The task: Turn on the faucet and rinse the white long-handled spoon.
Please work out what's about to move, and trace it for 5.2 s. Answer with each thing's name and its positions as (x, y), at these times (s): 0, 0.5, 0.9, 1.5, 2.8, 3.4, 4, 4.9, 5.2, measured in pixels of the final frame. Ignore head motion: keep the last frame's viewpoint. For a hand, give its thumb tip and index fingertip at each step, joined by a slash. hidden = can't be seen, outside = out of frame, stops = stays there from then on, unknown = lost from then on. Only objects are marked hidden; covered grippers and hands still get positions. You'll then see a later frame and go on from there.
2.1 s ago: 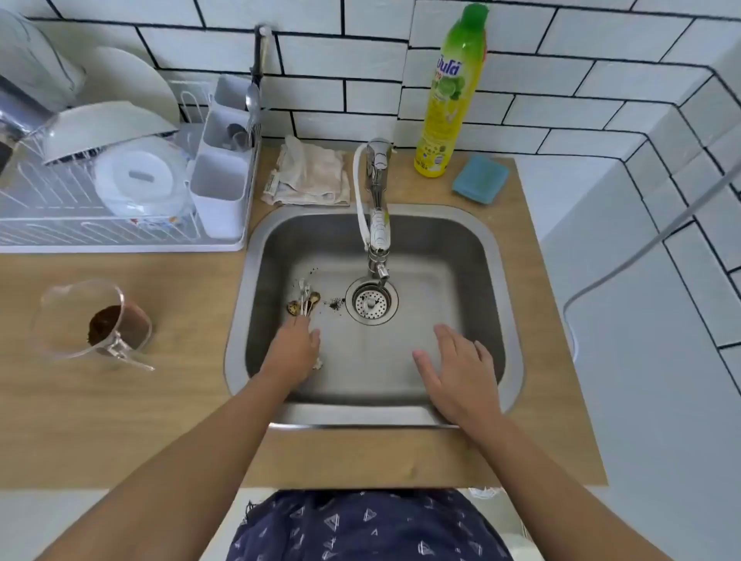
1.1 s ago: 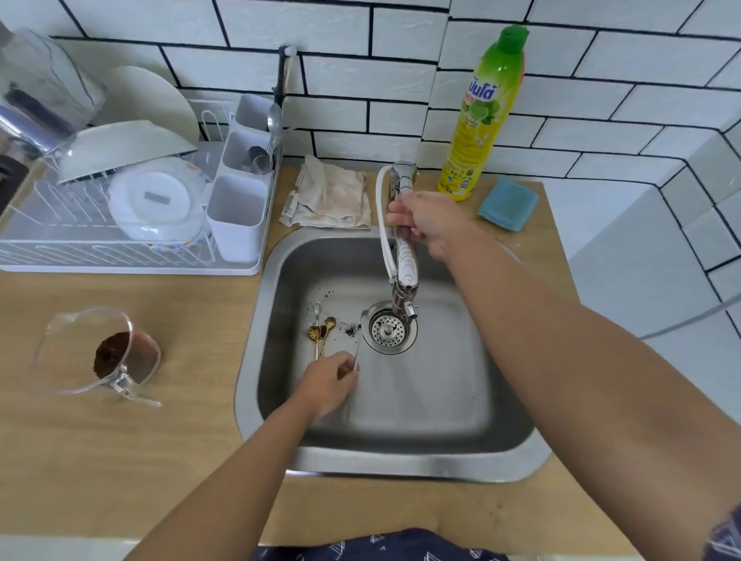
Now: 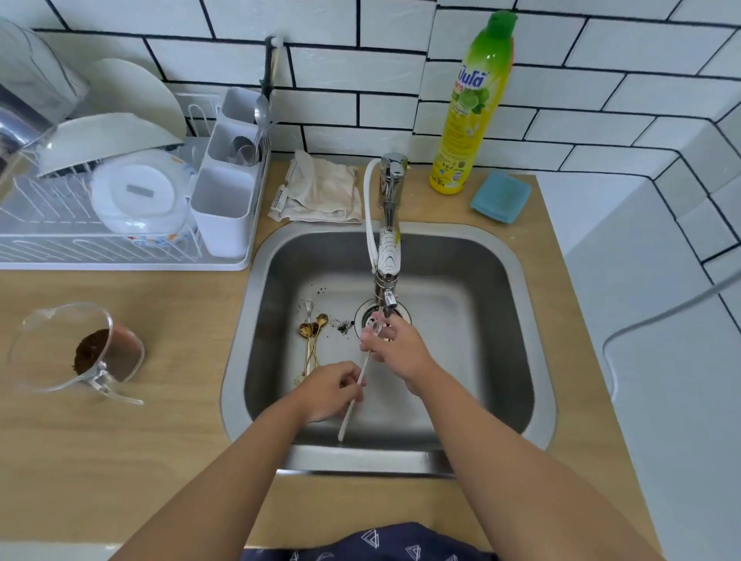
white long-handled spoon: (360, 382) (353, 377) (350, 363) (350, 362) (349, 359) (349, 360) (349, 362) (351, 354) (352, 354)
left hand: (355, 388)/(363, 387) (356, 372)/(356, 388) (345, 363)/(347, 379) (346, 362)/(346, 379) (345, 361)/(343, 376) (343, 363)/(342, 379) (344, 363)/(342, 379) (350, 351)/(348, 384) (352, 351)/(350, 386)
right hand: (363, 334)/(368, 322) (374, 325)/(366, 328) (369, 331)/(366, 333) (375, 328)/(366, 333) (376, 327)/(368, 336) (375, 329)/(369, 340) (374, 331)/(371, 344) (369, 324)/(362, 330) (363, 329)/(361, 332)

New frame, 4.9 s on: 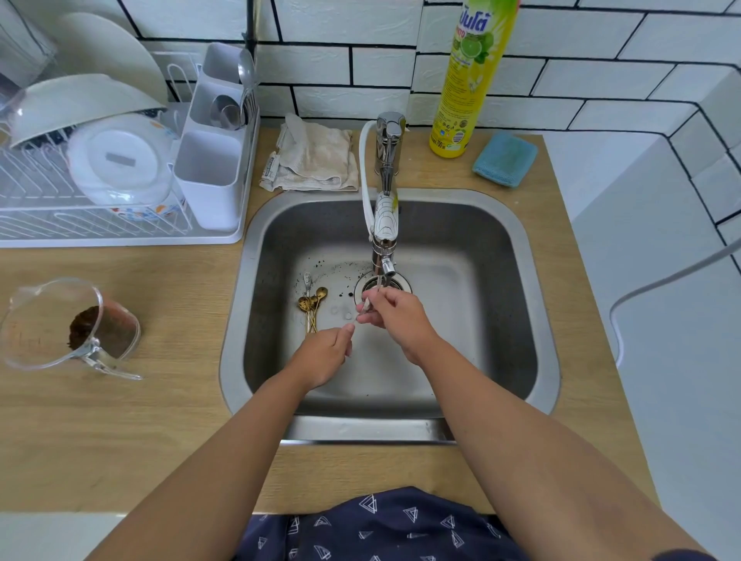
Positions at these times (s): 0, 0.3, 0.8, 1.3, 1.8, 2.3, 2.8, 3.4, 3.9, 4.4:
white long-handled spoon: (351, 326) (352, 326) (352, 325) (349, 327) (349, 327) (346, 327) (353, 332) (379, 300) (393, 295) (405, 293)
left hand: (350, 323)/(349, 356) (351, 323)/(351, 358) (350, 321)/(352, 357) (344, 327)/(347, 339) (346, 324)/(346, 338) (339, 319)/(339, 350) (352, 318)/(343, 359) (386, 298)/(388, 312) (378, 303)/(375, 323) (387, 304)/(392, 311)
right hand: (368, 296)/(361, 302) (362, 301)/(360, 304) (364, 297)/(360, 302) (373, 293)/(371, 301) (375, 288)/(369, 300) (365, 302)/(356, 302) (368, 297)/(364, 308) (403, 277)/(399, 285) (427, 262)/(422, 270) (438, 266)/(433, 265)

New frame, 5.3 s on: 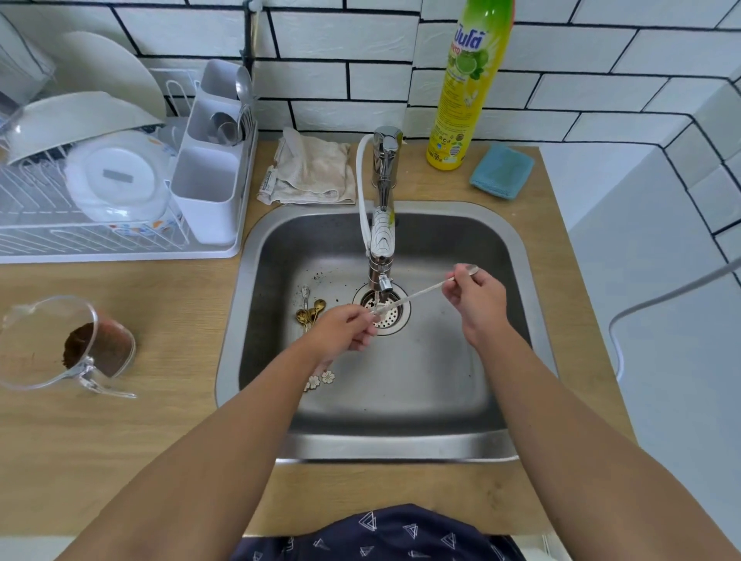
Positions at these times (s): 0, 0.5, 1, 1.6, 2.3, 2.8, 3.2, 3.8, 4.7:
white long-handled spoon: (417, 294) (411, 307) (406, 305) (396, 310) (355, 339) (338, 348) (353, 343) (423, 294) (424, 322)
left hand: (369, 315)/(378, 323) (395, 320)/(397, 329) (380, 306)/(382, 331) (388, 311)/(394, 331) (352, 340)/(355, 355) (333, 344)/(318, 372) (349, 344)/(352, 366) (388, 314)/(386, 317) (296, 349)/(296, 338)
right hand: (457, 270)/(450, 274) (442, 280)/(433, 287) (443, 282)/(442, 292) (411, 285)/(407, 291) (354, 332)/(377, 304) (367, 308)/(359, 317) (373, 306)/(369, 309) (423, 281)/(411, 286) (424, 296)/(408, 301)

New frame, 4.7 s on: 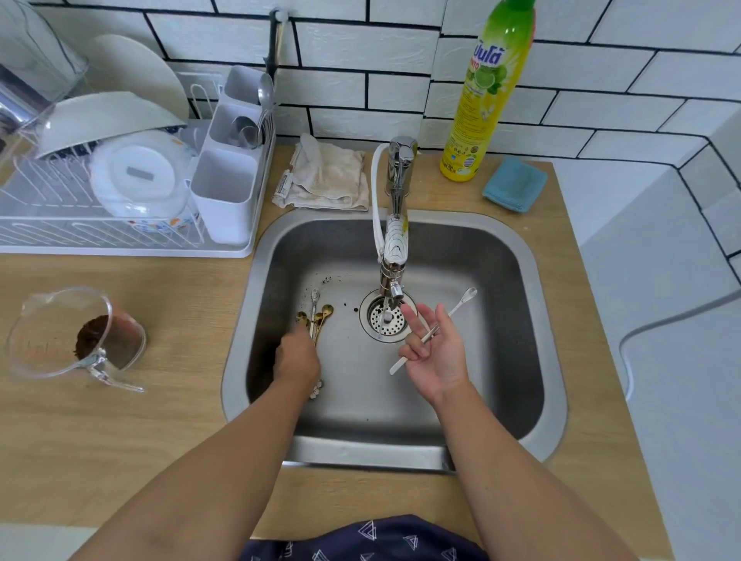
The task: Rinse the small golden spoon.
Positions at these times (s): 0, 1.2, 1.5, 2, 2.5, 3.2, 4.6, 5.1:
white long-handled spoon: (432, 331) (420, 329) (411, 331) (405, 326) (401, 320) (405, 322) (398, 330) (396, 328)
small golden spoon: hidden (358, 360) (361, 362) (364, 357) (364, 352) (361, 347) stops
left hand: (302, 351)/(302, 341) (363, 349)/(366, 345) (367, 352)/(368, 349) (370, 347)/(373, 352) (371, 339)/(375, 346) (366, 333)/(376, 347) (362, 337)/(364, 354) (362, 340)/(366, 358)
right hand: (433, 306)/(416, 310) (399, 308)/(398, 309) (395, 310)/(391, 313) (380, 318)/(378, 316) (377, 313)/(370, 312) (377, 314)/(375, 318) (377, 322)/(371, 327) (378, 319)/(370, 327)

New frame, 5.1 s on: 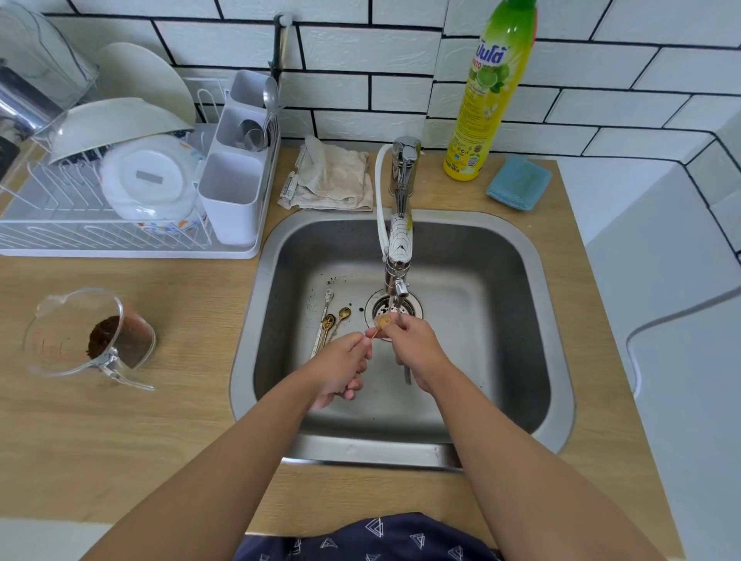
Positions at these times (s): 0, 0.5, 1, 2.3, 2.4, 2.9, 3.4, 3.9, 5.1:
white long-handled spoon: (402, 327) (413, 318) (439, 302) (457, 307) (459, 307) (456, 304) (456, 304) (434, 309) (423, 319)
small golden spoon: (364, 341) (370, 339) (399, 308) (417, 312) (421, 313) (419, 302) (422, 305) (404, 309) (386, 323)
left hand: (367, 339)/(371, 356) (365, 341)/(374, 354) (403, 307)/(401, 321) (393, 314)/(398, 331) (396, 323)/(404, 330) (391, 318)/(395, 318) (396, 321)/(407, 324) (377, 327)/(384, 334) (365, 342)/(372, 348)
right hand: (383, 318)/(375, 326) (394, 309)/(386, 320) (409, 289)/(415, 303) (433, 294)/(429, 309) (437, 294)/(434, 307) (433, 287)/(428, 303) (436, 285)/(428, 298) (404, 298)/(407, 303) (388, 311)/(393, 312)

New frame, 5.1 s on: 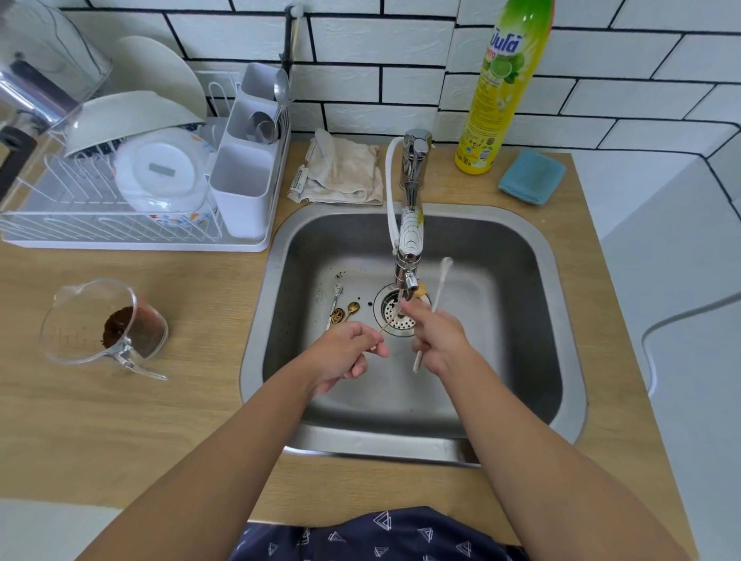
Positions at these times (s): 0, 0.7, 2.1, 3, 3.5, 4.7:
white long-handled spoon: (432, 313) (422, 313) (410, 324) (419, 316) (409, 321) (481, 305)
small golden spoon: (395, 317) (392, 322) (364, 348) (363, 343) (369, 347) (429, 304)
left hand: (374, 336)/(380, 342) (382, 321)/(383, 338) (351, 363)/(348, 390) (355, 352)/(352, 366) (357, 364)/(358, 377) (393, 298)/(403, 309)
right hand: (397, 305)/(402, 307) (389, 304)/(394, 307) (390, 315)/(384, 315) (387, 312)/(392, 311) (387, 311)/(380, 313) (465, 289)/(460, 291)

